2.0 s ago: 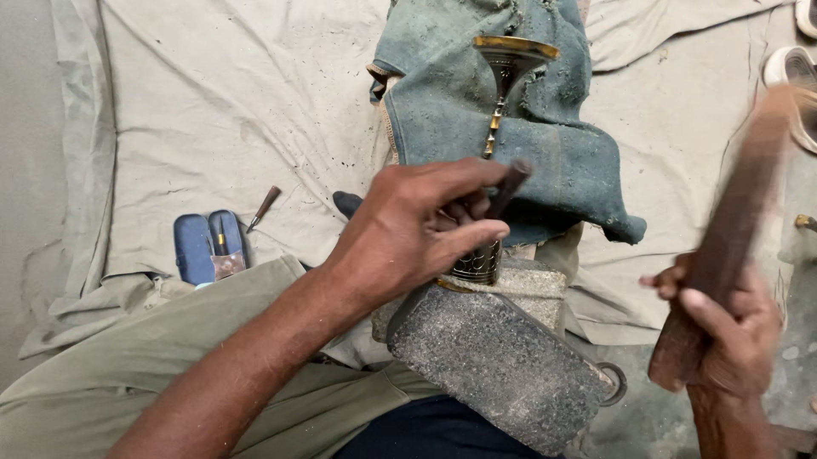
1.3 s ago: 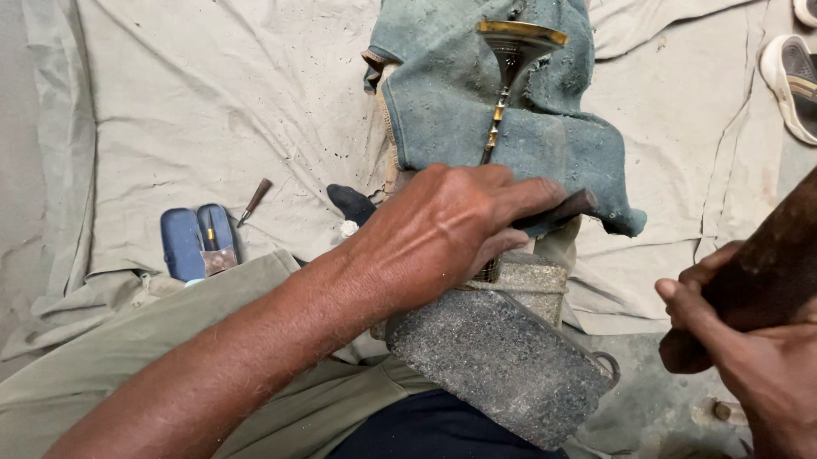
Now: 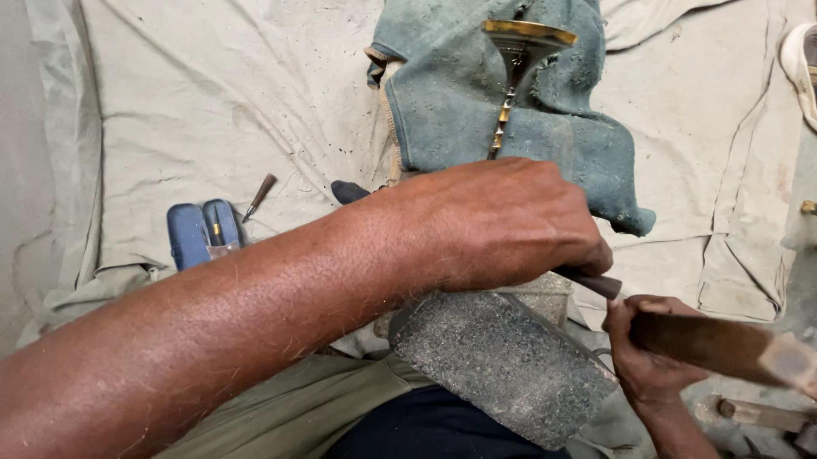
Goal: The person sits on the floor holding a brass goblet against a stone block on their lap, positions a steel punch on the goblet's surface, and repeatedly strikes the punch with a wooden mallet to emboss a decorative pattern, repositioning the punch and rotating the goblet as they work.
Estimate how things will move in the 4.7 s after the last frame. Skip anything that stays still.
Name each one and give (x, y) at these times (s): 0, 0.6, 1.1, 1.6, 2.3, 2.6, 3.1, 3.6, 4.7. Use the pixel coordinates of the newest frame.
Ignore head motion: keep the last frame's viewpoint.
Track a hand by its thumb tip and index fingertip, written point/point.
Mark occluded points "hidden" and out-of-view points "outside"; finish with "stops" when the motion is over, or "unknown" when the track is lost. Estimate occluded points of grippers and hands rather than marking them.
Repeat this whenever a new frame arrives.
wooden mallet stick: (715, 347) (723, 333) (707, 183) (649, 104) (571, 119) (791, 69) (811, 123) (697, 36) (507, 90)
dark steel punch: (588, 280) (574, 248) (555, 198) (499, 172) (448, 190) (515, 153) (539, 167) (490, 150) (441, 176)
left hand: (583, 259)/(572, 268) (550, 231)/(578, 235) (530, 236)/(557, 191) (504, 217)/(497, 162) (484, 213)/(453, 185) (515, 205)/(516, 141) (523, 213)/(547, 147) (497, 198)/(486, 148) (479, 192)/(449, 189)
right hand: (622, 303)/(643, 304) (630, 295)/(652, 300) (702, 262)/(728, 229) (690, 173)/(683, 89) (670, 167)/(658, 97) (707, 205)/(739, 172) (701, 220)/(732, 199) (695, 137)/(701, 61) (594, 100)/(501, 11)

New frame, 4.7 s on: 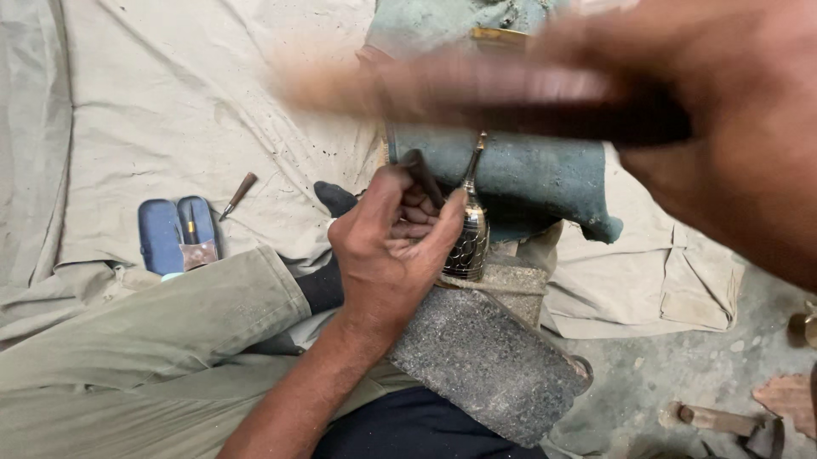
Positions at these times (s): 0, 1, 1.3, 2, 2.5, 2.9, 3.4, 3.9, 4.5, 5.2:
wooden mallet stick: (492, 97) (715, 110) (544, 121) (659, 170) (703, 300) (689, 336) (633, 334) (684, 252) (688, 181) (629, 288)
dark steel punch: (425, 179) (409, 213) (411, 206) (508, 211) (545, 243) (542, 270) (538, 307) (454, 155) (427, 154) (282, 200)
left hand: (461, 195)/(433, 191) (448, 229)/(422, 225) (452, 228)/(421, 230) (499, 246)/(501, 203) (507, 266)/(529, 231) (504, 277)/(539, 257) (508, 270)/(509, 279) (469, 202)/(467, 163) (444, 192)/(438, 153) (283, 220)/(283, 197)
right hand: (568, 111)/(488, 25) (648, 210)/(660, 153) (640, 190)/(622, 93) (665, 273)/(661, 202) (610, 300)/(631, 295) (621, 300)/(662, 305) (592, 285)/(616, 290) (617, 261)/(634, 244) (598, 271)/(638, 207) (583, 256)/(612, 225)

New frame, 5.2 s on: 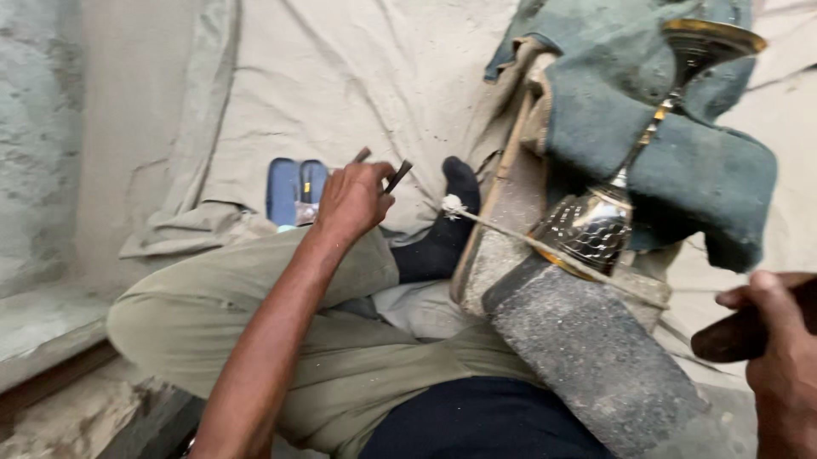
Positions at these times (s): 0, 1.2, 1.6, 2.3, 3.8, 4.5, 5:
wooden mallet stick: (760, 325) (687, 281) outside (752, 168) (720, 180) outside (811, 232)
dark steel punch: (397, 177) (386, 194) stops
reddish-brown handled punch: (359, 159) (562, 193) (596, 201) (625, 222) (641, 221) (646, 219) (648, 218)
left hand: (396, 195)/(399, 174) (565, 232)/(571, 179) (597, 249)/(604, 183) (617, 250)/(628, 196) (621, 256)/(639, 198) (623, 257)/(652, 193) (621, 253)/(650, 191)
right hand: (706, 283)/(747, 255) (641, 283)/(648, 275) (733, 304)/(777, 270) outside (812, 255)/(811, 208) outside outside

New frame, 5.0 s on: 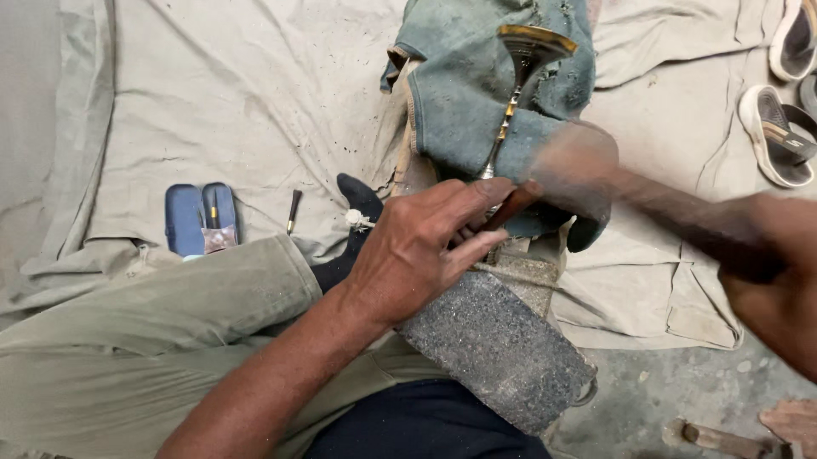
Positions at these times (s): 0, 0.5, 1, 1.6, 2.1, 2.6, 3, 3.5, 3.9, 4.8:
wooden mallet stick: (657, 204) (676, 181) (669, 206) (675, 209) (774, 130) (747, 240) (756, 157) (640, 208) (695, 165) (633, 188)
reddish-brown handled punch: (513, 205) (514, 207) (513, 207) (510, 214) (502, 201) (498, 180) (486, 183) (504, 192) stops
left hand: (501, 240)/(512, 181) (502, 244)/(515, 181) (500, 242)/(508, 179) (496, 244)/(508, 187) (501, 238)/(501, 180) (502, 222)/(505, 154) (493, 224)/(488, 170) (500, 226)/(505, 168) (504, 227)/(513, 169) (505, 222)/(510, 167)
right hand: (724, 243)/(712, 221) (706, 240)/(708, 205) (730, 242)/(727, 217) (729, 264)/(729, 229) (726, 228)/(747, 205) (727, 209)/(750, 186) (669, 236)/(700, 206) (693, 255)/(688, 201) (663, 246)/(675, 220) (671, 248)/(667, 197)

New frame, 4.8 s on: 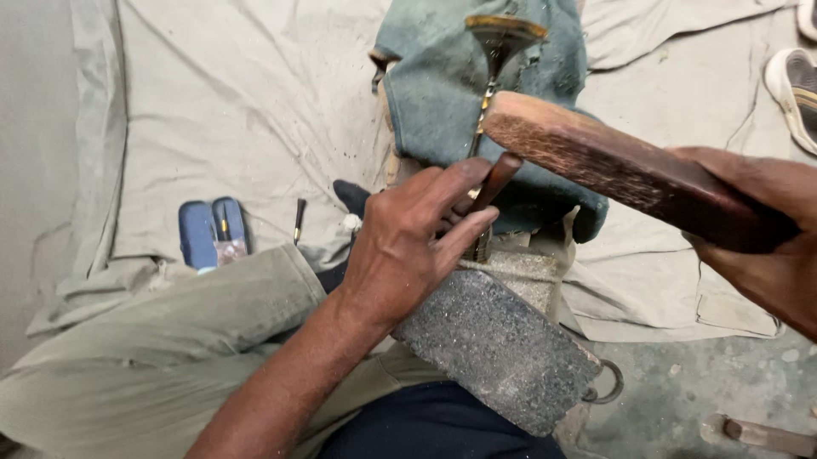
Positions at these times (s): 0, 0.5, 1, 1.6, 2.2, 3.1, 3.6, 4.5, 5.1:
wooden mallet stick: (636, 172) (649, 171) (664, 145) (780, 127) (768, 225) (661, 160) (713, 135) (682, 18) (620, 104)
reddish-brown handled punch: (495, 182) (498, 182) (499, 186) (494, 184) (461, 159) (490, 179) (497, 181) (462, 166) (472, 170)
left hand: (495, 217)/(494, 161) (494, 220)/(493, 167) (494, 224)/(494, 165) (492, 217)/(486, 161) (476, 203)/(464, 140) (494, 217)/(485, 157) (496, 217)/(492, 158) (481, 204)/(459, 147) (484, 205)/(464, 151)
right hand: (681, 232)/(673, 179) (698, 225)/(698, 202) (695, 225)/(704, 193) (705, 242)/(722, 225) (747, 213)/(756, 198) (742, 197)/(752, 179) (746, 222)/(760, 216) (707, 126)/(714, 74) (710, 139)/(697, 122)

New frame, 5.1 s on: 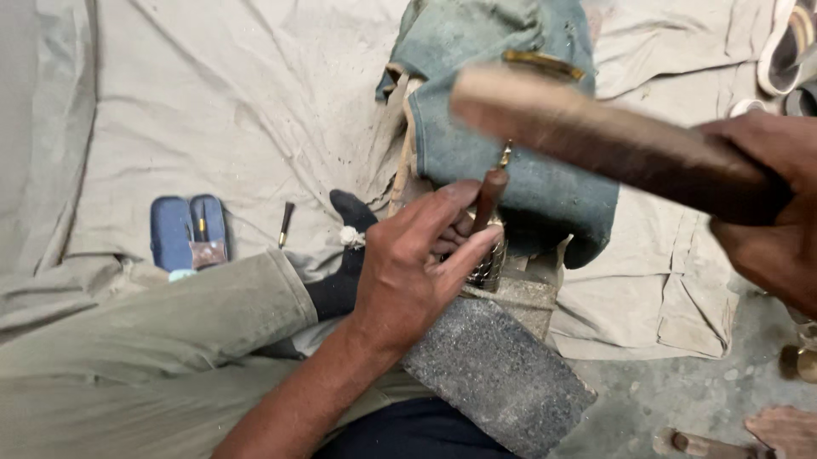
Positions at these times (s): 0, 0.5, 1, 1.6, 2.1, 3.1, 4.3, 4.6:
wooden mallet stick: (619, 143) (631, 124) (770, 96) (639, 140) (692, 125) outside outside (687, 104)
left hand: (496, 234)/(482, 180) (495, 235)/(483, 183) (498, 235)/(487, 180) (503, 243)/(496, 184) (505, 240)/(497, 182) (505, 234)/(494, 177) (492, 247)/(475, 200) (496, 249)/(484, 191)
right hand: (699, 186)/(688, 169) (717, 198)/(697, 159) (706, 201)/(708, 186) (708, 215)/(713, 202) (710, 214)/(718, 201) (768, 230)/(775, 224) (734, 221)/(757, 167) (700, 222)/(716, 125)

